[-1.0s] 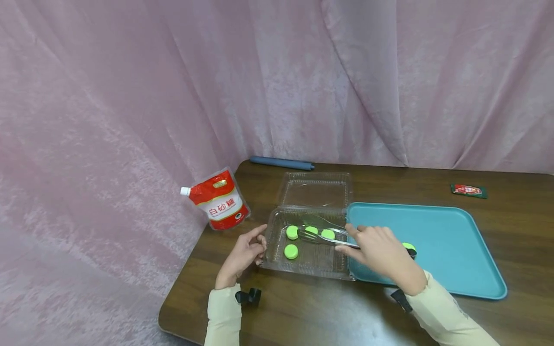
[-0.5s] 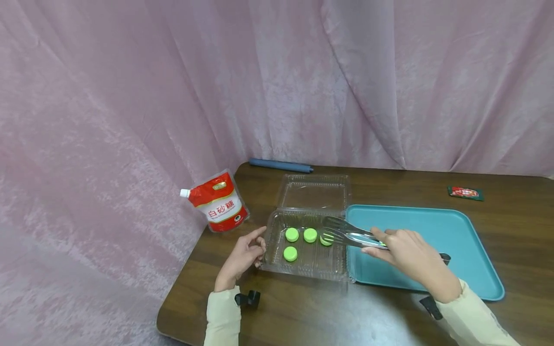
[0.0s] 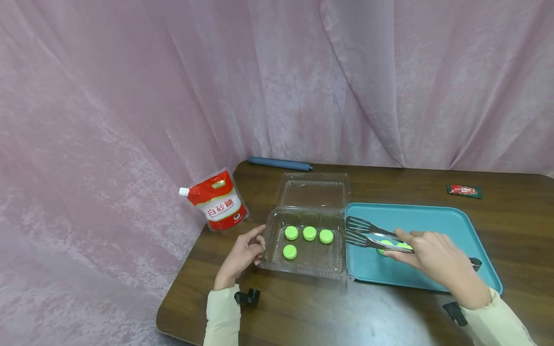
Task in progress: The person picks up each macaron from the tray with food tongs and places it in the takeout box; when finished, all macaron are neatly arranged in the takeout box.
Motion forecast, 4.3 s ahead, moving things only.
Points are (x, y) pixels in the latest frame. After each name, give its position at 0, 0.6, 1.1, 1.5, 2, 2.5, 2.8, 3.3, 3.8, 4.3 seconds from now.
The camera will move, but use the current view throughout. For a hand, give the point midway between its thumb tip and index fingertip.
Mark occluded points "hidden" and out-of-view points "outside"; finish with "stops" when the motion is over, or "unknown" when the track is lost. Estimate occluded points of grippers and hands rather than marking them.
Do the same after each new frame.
metal food tongs: (398, 244) (432, 254) (450, 260) (453, 263) (455, 260) (446, 248) (431, 241) (405, 239) (386, 237) (364, 241)
green macaron: (404, 248) (404, 248) (404, 248) (404, 248) (406, 247) (397, 235) (384, 230) (359, 231) (342, 233) (323, 240)
right hand: (385, 246) (418, 251) (437, 259) (441, 263) (444, 260) (433, 249) (418, 241) (392, 241) (374, 239) (352, 242)

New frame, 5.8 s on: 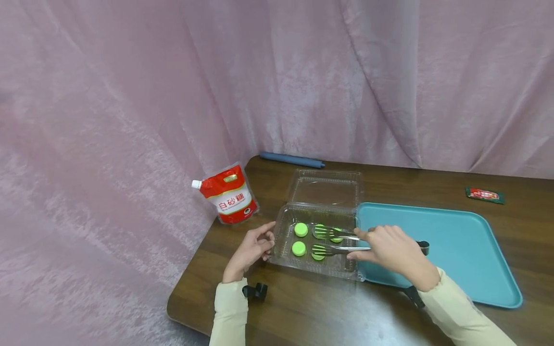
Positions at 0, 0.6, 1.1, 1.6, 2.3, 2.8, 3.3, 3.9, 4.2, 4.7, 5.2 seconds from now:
metal food tongs: (357, 245) (391, 238) (418, 241) (439, 252) (449, 265) (448, 264) (440, 255) (417, 254) (403, 252) (390, 248) (375, 246)
green macaron: (397, 251) (397, 251) (397, 251) (397, 251) (398, 249) (399, 245) (389, 235) (365, 236) (353, 238) (345, 241) (339, 249)
right hand: (350, 245) (379, 235) (406, 240) (425, 248) (436, 262) (434, 261) (424, 252) (404, 253) (391, 252) (381, 247) (371, 251)

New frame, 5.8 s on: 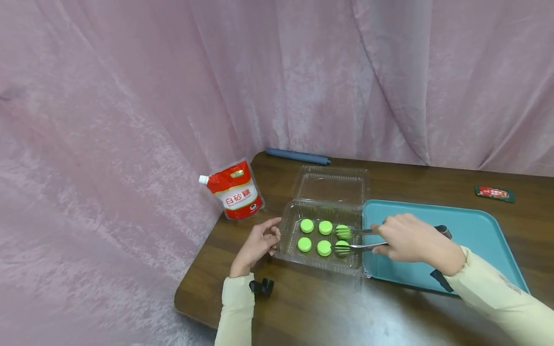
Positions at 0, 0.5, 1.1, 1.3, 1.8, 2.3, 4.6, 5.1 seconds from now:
metal food tongs: (377, 241) (385, 235) (407, 221) (418, 214) (454, 203) (488, 206) hidden hidden
right hand: (372, 246) (377, 233) (396, 218) (409, 211) (446, 203) (474, 201) unknown

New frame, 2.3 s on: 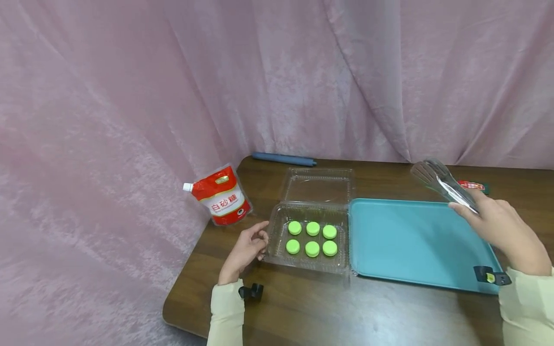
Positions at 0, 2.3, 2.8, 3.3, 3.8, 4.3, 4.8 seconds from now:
metal food tongs: (464, 200) hidden hidden (518, 249) stops

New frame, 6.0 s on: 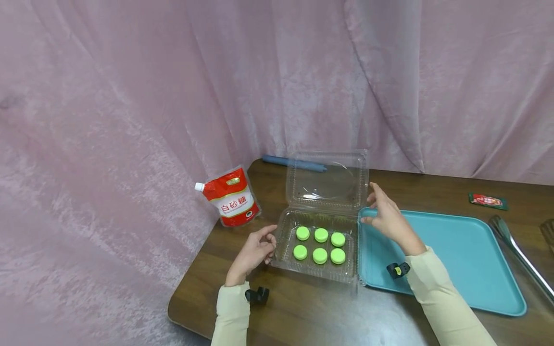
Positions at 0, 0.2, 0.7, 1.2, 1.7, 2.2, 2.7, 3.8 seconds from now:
clear plastic takeout box with hinged lid: (321, 216) (321, 215) (320, 216) (320, 223) (319, 235) (316, 239) stops
left hand: (274, 236) (274, 236) (274, 236) (274, 237) (272, 239) (264, 233) (266, 243) (269, 249)
right hand: (363, 200) (363, 199) (363, 200) (362, 204) (364, 216) (362, 235) (361, 250) (357, 285)

